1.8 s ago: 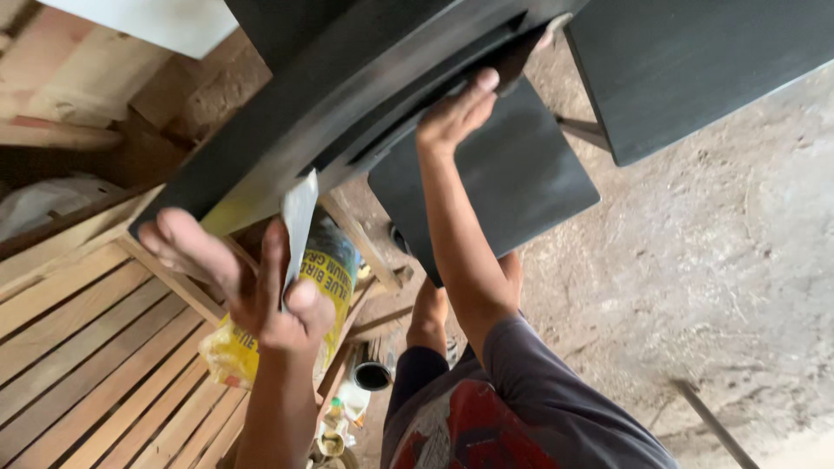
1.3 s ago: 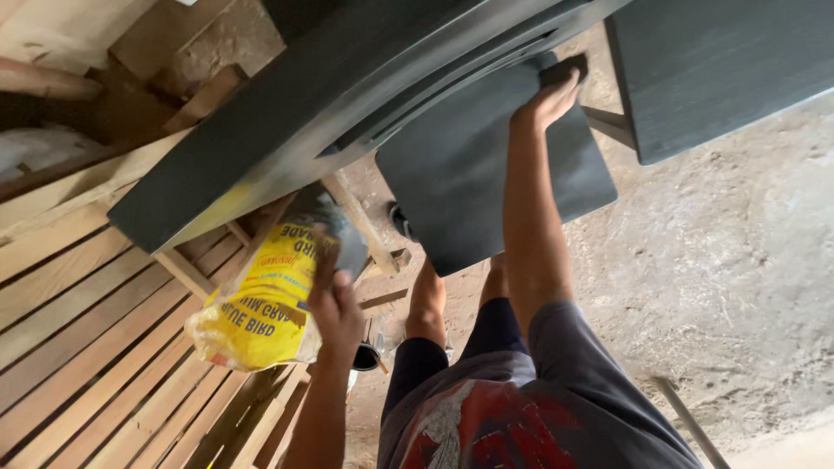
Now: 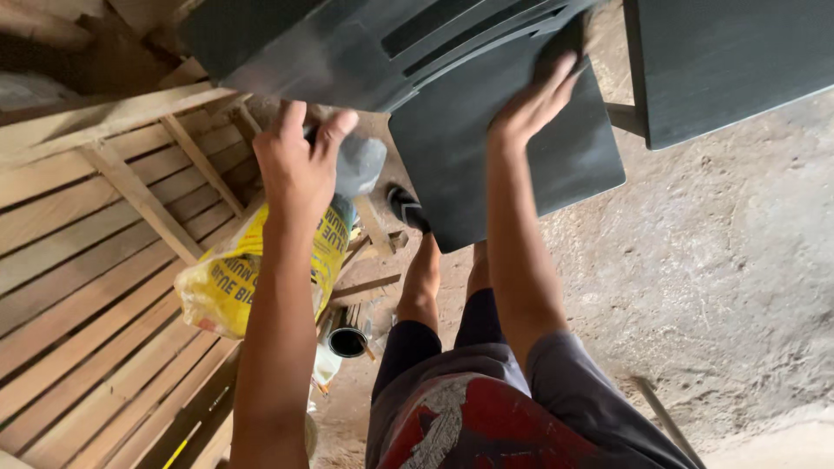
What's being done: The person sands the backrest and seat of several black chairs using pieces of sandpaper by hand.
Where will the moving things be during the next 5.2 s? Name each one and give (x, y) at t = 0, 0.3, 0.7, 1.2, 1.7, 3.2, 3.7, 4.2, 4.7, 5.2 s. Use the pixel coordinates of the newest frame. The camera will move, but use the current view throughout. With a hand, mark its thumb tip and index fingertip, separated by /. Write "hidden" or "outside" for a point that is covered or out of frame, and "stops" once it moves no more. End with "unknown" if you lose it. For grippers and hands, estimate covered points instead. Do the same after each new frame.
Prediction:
flat gray sandpaper piece: (357, 163) (357, 156) (361, 153) (338, 172) (279, 179) (392, 179) (418, 290) (452, 290) (434, 320) (451, 281)
folded dark sandpaper piece: (563, 50) (397, 140) outside (608, 19) (342, 41) (484, 133) (445, 112) (429, 129) (414, 146) (539, 90)
black slat-back chair: (482, 111) (503, 106) (485, 104) (483, 108) (493, 111) stops
left hand: (347, 107)/(319, 108) (354, 100)/(321, 80) (340, 94)/(325, 93) (303, 97)/(301, 117) (234, 132)/(209, 74) (393, 140)/(367, 114) (415, 256)/(407, 244) (445, 258)/(435, 245) (425, 286)/(420, 281) (457, 269)/(445, 265)
right hand: (552, 68)/(557, 41) (428, 141)/(419, 115) outside (556, 55)/(590, 13) (313, 134)/(350, 80) (466, 134)/(475, 114) (446, 123)/(441, 110) (460, 67)/(461, 58) (415, 167)/(403, 148) (510, 138)/(512, 113)

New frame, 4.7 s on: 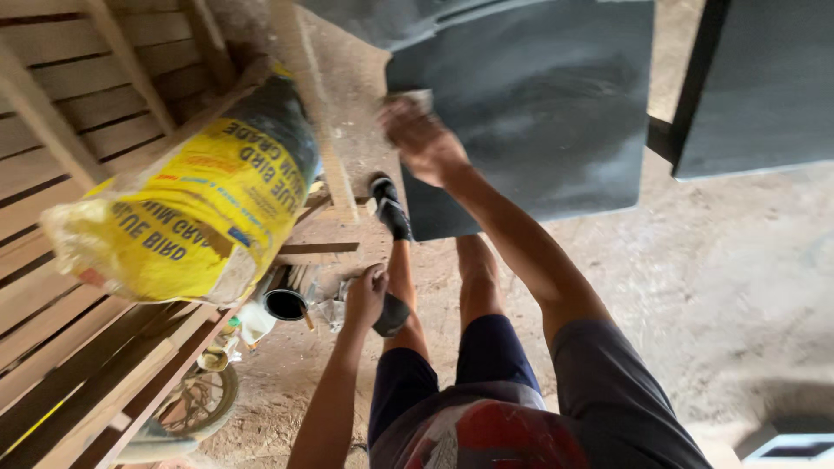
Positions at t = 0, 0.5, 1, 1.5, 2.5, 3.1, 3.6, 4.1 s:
flat gray sandpaper piece: (390, 314) (419, 279) (399, 307) (405, 320) (370, 260) (389, 197) (380, 217) (402, 201)
folded dark sandpaper piece: (409, 104) (581, 73) (778, 53) (350, 134) (662, 167) (635, 191) (509, 183) (453, 207)
left hand: (387, 273)/(382, 265) (429, 267)/(416, 257) (403, 276)/(397, 282) (406, 286)/(394, 290) (355, 250)/(347, 265) (386, 206)/(391, 208) (383, 230)/(378, 248) (402, 216)/(398, 219)
right hand: (404, 132)/(395, 103) (528, 124)/(540, 94) (655, 79)/(695, 46) (368, 170)/(354, 154) (485, 222)/(481, 207) (422, 242)/(420, 222) (427, 221)/(429, 204) (446, 226)/(440, 205)

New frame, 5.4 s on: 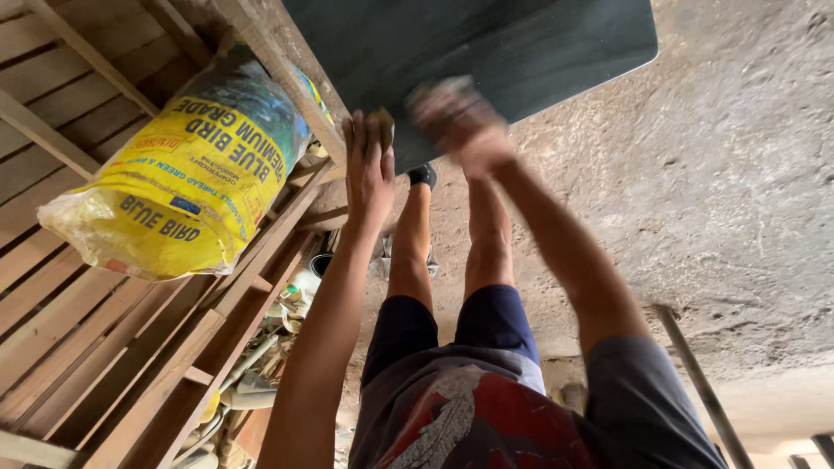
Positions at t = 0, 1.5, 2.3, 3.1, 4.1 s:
flat gray sandpaper piece: (380, 128) (373, 80) (379, 76) (385, 34) (398, 12)
folded dark sandpaper piece: (443, 100) (554, 18) (354, 224) outside outside
left hand: (387, 153)/(375, 119) (373, 106)/(368, 68) (366, 93)/(374, 59) (383, 68)/(383, 22) (399, 68)/outside
right hand: (452, 124)/(453, 98) (528, 20)/(528, 1) (386, 200)/(378, 179) (444, 67)/(443, 41) outside

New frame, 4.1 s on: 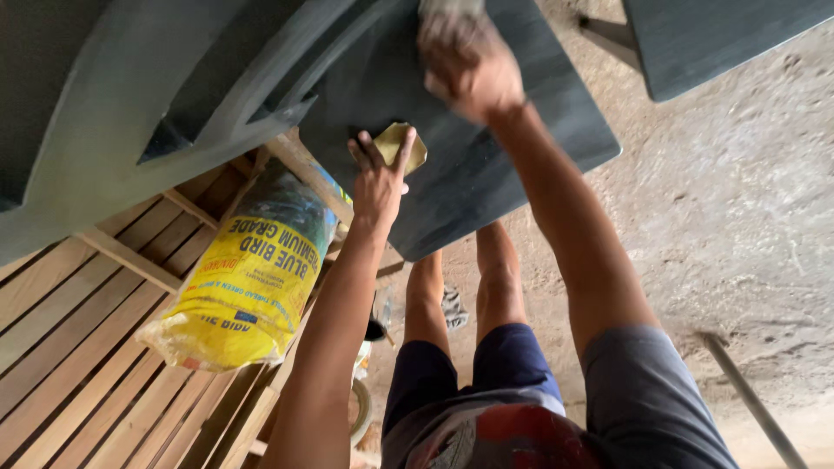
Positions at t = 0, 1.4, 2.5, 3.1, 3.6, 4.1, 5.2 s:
flat gray sandpaper piece: (397, 149) (395, 156) (391, 160) (355, 231) (395, 242) (400, 210) (349, 250)
folded dark sandpaper piece: (450, 13) (486, 32) (575, 146) (521, 153) (357, 117) (362, 76) (430, 275)
left hand: (405, 184)/(409, 129) (402, 188)/(407, 135) (394, 186)/(391, 155) (350, 245)/(349, 241) (389, 255)/(386, 250) (396, 225)/(390, 219) (357, 270)/(357, 256)
right hand: (429, 77)/(425, 42) (453, 67)/(450, 27) (543, 171)/(552, 144) (507, 167)/(520, 137) (357, 154)/(345, 139) (362, 116)/(334, 102) (444, 281)/(421, 275)

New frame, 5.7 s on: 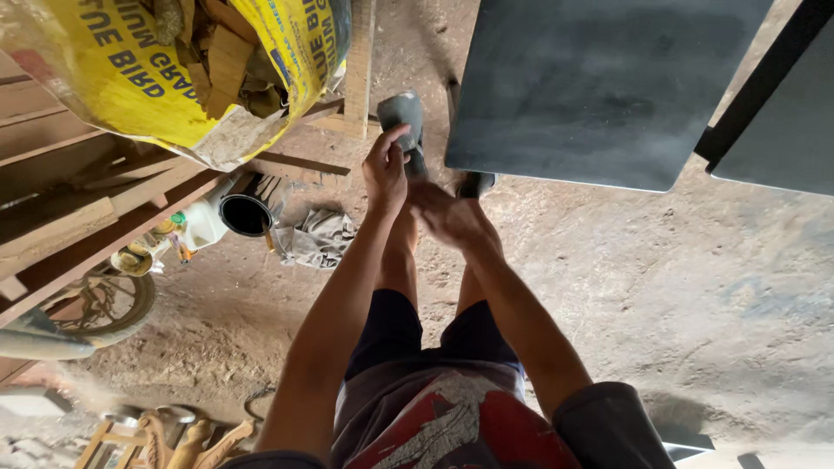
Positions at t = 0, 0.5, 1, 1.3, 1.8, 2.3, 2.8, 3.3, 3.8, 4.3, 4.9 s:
flat gray sandpaper piece: (400, 119) (565, 149) (560, 145) (539, 146) (532, 166) (569, 232) (549, 215) (569, 204) (528, 93) (548, 75) (578, 46)
folded dark sandpaper piece: (420, 195) (549, 187) (535, 176) (454, 0) outside (444, 143) (489, 163) (550, 191) (490, 185) (431, 179) (673, 170)
left hand: (395, 138)/(404, 122) (549, 184)/(538, 157) (530, 164)/(529, 150) (463, 1)/outside outside (446, 146)/(443, 142) (558, 224)/(542, 202) (560, 217)/(550, 190) (524, 106)/(526, 91) (550, 78)/(573, 57) (565, 67)/(594, 21)
right hand: (422, 198)/(416, 184) (579, 179)/(559, 169) (580, 159)/(560, 158) (565, 149)/(557, 136) (553, 173)/(542, 167) (587, 240)/(573, 232) (560, 233)/(565, 217) (578, 219)/(573, 222) (616, 176)/(613, 173) (444, 181)/(452, 163) (674, 176)/(682, 155)

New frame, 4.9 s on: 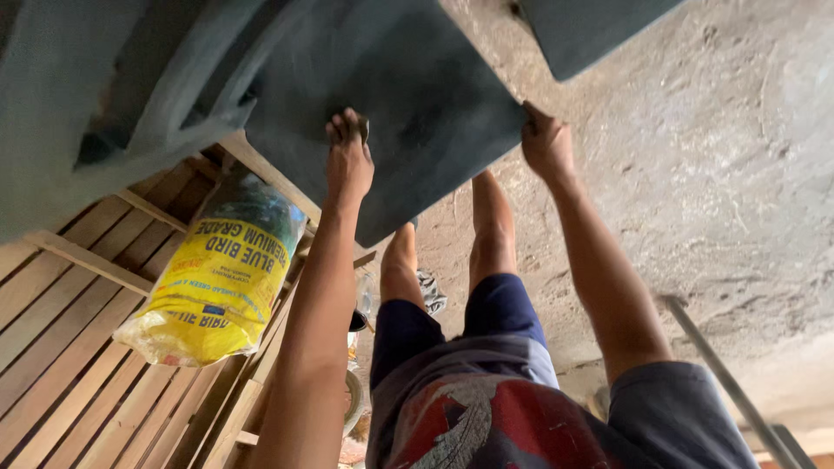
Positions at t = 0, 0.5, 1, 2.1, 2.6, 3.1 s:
flat gray sandpaper piece: (358, 129) (359, 134) (209, 144) (41, 168) (161, 254) (251, 318)
folded dark sandpaper piece: (526, 117) outside (522, 115) (509, 124) (554, 145) (546, 206)
black slat-back chair: (358, 91) (358, 91) (292, 85) (258, 124) (308, 243) (374, 299)
left hand: (366, 145)/(349, 111) (363, 144)/(350, 113) (204, 169)/(200, 132) (48, 179)/(24, 150) (165, 251)/(198, 259) (255, 345)/(242, 307)
right hand: (530, 122)/(523, 98) outside (530, 117)/(527, 104) (533, 115)/(523, 107) (571, 135)/(561, 129) (557, 195)/(548, 188)

